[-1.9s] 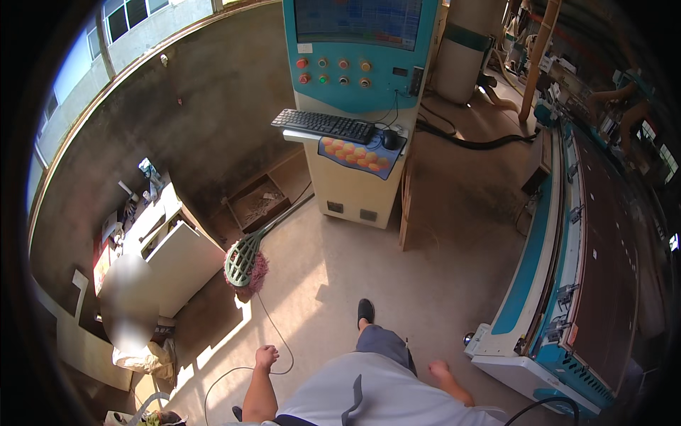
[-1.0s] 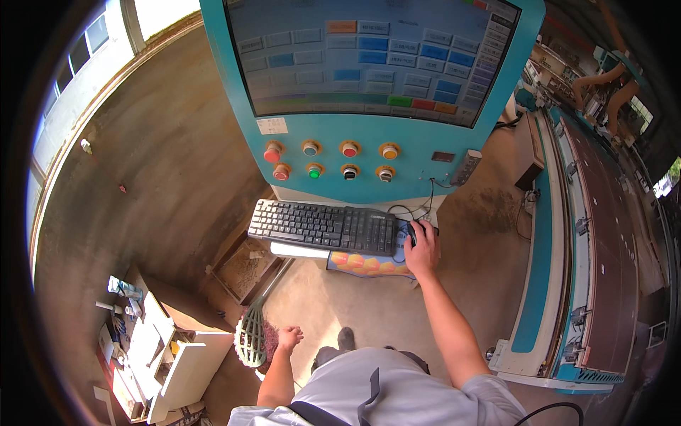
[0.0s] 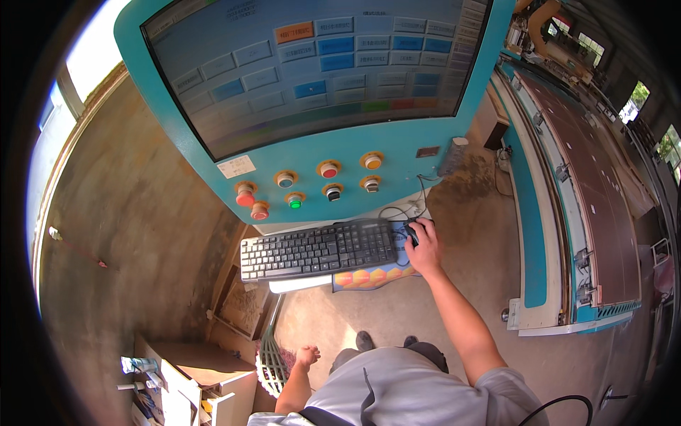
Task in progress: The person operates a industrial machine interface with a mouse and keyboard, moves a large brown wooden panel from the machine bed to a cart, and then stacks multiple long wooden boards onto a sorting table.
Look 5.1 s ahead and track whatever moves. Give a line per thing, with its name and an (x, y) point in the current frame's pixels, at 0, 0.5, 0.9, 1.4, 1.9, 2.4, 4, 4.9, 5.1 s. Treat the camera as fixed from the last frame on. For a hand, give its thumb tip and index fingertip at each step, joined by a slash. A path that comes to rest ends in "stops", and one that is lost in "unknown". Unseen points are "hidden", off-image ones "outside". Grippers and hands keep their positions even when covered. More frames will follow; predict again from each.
large brown panel with orange sticker: (609, 245) (609, 245) (609, 245) (609, 245) (609, 245) (609, 245) (603, 247) (614, 214) (614, 214)
left hand: (316, 346)/(318, 347) (329, 353)/(330, 353) (364, 308)/(362, 308) (443, 266)/(443, 267) (467, 221)/(466, 224) (524, 192)/(524, 196) (560, 169)/(557, 170) (571, 165)/(568, 164) (566, 166)/(564, 173)
right hand: (410, 238)/(412, 226) (449, 263)/(460, 249) (486, 340)/(490, 341) (543, 311)/(547, 315) (594, 309)/(594, 325) (590, 317)/(585, 331) (596, 321)/(593, 333) (586, 185)/(582, 189) (590, 194)/(587, 197)

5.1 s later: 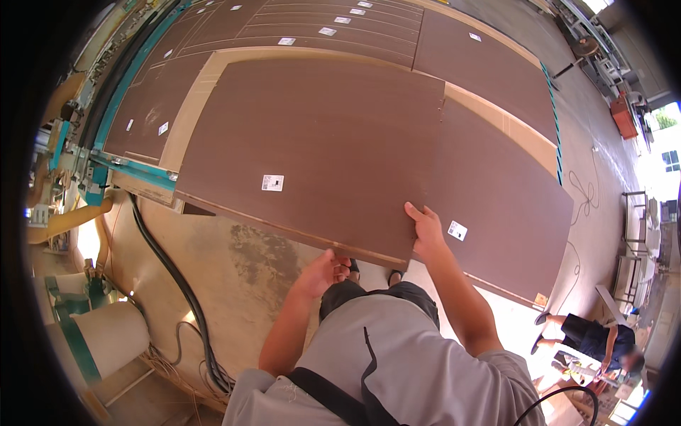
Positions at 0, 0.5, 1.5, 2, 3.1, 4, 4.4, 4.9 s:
large brown panel with orange sticker: (502, 202) (502, 202) (502, 202) (494, 193) (511, 229) hidden hidden hidden
large brown panel with white label: (314, 154) (393, 200) (531, 225) (525, 229) (530, 250) (521, 244) (513, 247) (551, 267)
left hand: (322, 246)/(338, 254) (246, 245)/(260, 240) (396, 249)/(397, 254) (410, 235)/(400, 234) (405, 313)/(401, 310) (372, 262)/(360, 265) (375, 259)/(355, 261) (452, 276)/(431, 267)
right hand: (410, 204)/(405, 203) (492, 265)/(483, 279) (547, 282)/(555, 286) (551, 284)/(550, 281) (557, 292)/(556, 281) (574, 241)/(563, 239) (567, 242)/(557, 249) (579, 284)/(567, 283)

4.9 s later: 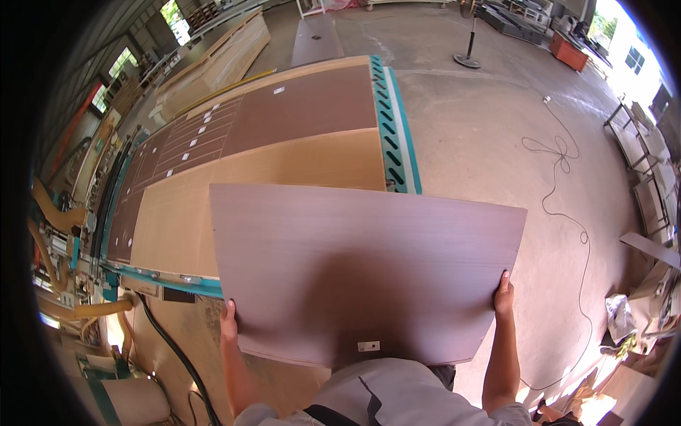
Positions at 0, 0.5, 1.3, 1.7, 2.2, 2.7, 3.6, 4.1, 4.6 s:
large brown panel with white label: (364, 272) (550, 273) (600, 149) (567, 101) (506, 48) (461, 17) outside outside outside
left hand: (230, 300)/(235, 299) (373, 262)/(367, 258) (498, 115)/(490, 123) (480, 91)/(469, 100) (456, 60)/(441, 70) (416, 27)/(410, 36) outside/(370, 0) outside outside
right hand: (506, 270)/(495, 275) (579, 305)/(564, 304) (616, 235)/(604, 237) (597, 148)/(588, 155) (533, 68)/(530, 78) (494, 32)/(492, 40) outside/(445, 7) outside outside

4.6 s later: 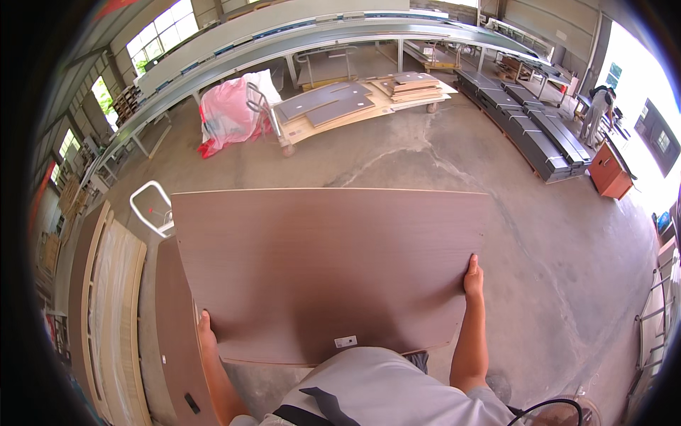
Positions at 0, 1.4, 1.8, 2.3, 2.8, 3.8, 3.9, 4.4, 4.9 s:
large brown panel with white label: (332, 272) (338, 73) (331, 79) (328, 85) (317, 84) (298, 87) (298, 87) (298, 87) hidden
left hand: (202, 311)/(204, 308) (283, 105)/(283, 116) (289, 106)/(287, 116) (289, 107)/(287, 117) (293, 107)/(285, 111) (296, 105)/(297, 109) (289, 101)/(291, 105) (269, 96)/(267, 103) (277, 102)/(284, 107)
right hand: (474, 253)/(463, 258) (388, 74)/(394, 84) (377, 80)/(384, 87) (362, 82)/(371, 88) (342, 82)/(351, 83) (367, 112)/(379, 113) (363, 114)/(369, 115) (282, 116)/(283, 117) (262, 171)/(263, 172)

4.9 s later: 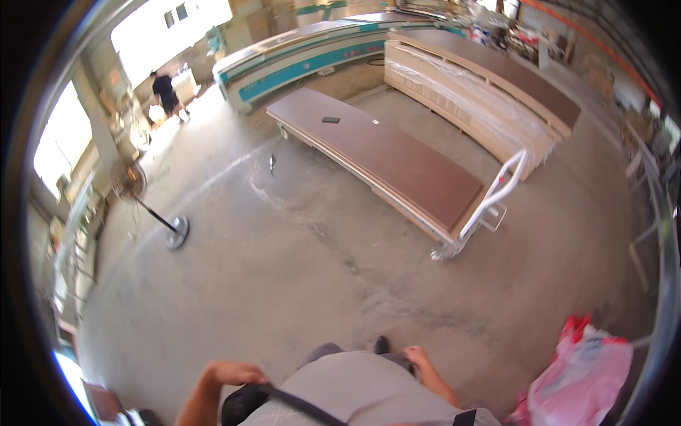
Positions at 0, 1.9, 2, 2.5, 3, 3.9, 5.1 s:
left hand: (262, 382)/(268, 387) (182, 193)/(184, 195) (179, 175)/(181, 178) (209, 110)/(210, 112) (211, 122)/(211, 124) (264, 54)/(264, 54) (283, 44)/(282, 43)

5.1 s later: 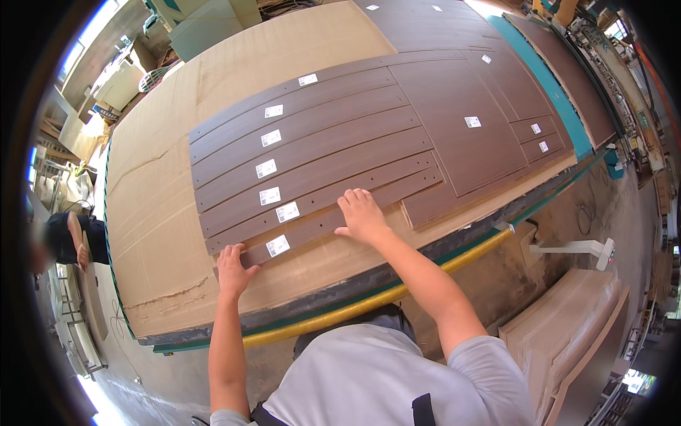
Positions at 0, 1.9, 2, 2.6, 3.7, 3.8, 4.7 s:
long narrow brown board: (346, 216) (325, 255) stops
long narrow brown board: (319, 177) (308, 181) (305, 181) (298, 165) (296, 143) (295, 143) (274, 116)
long narrow brown board: (296, 103) (296, 103) (296, 103) (296, 103) (296, 103) (296, 103) (279, 129)
left hand: (255, 270)/(244, 248) (248, 225)/(239, 196) (246, 225)/(239, 197) (238, 203)/(233, 173) (233, 180)/(236, 148) (231, 179)/(234, 145) (236, 134)/(226, 124)
right hand: (338, 232)/(343, 203) (349, 184)/(344, 153) (350, 183)/(344, 153) (339, 164)/(333, 133) (334, 145)/(323, 119) (335, 144)/(323, 119) (310, 105)/(310, 87)

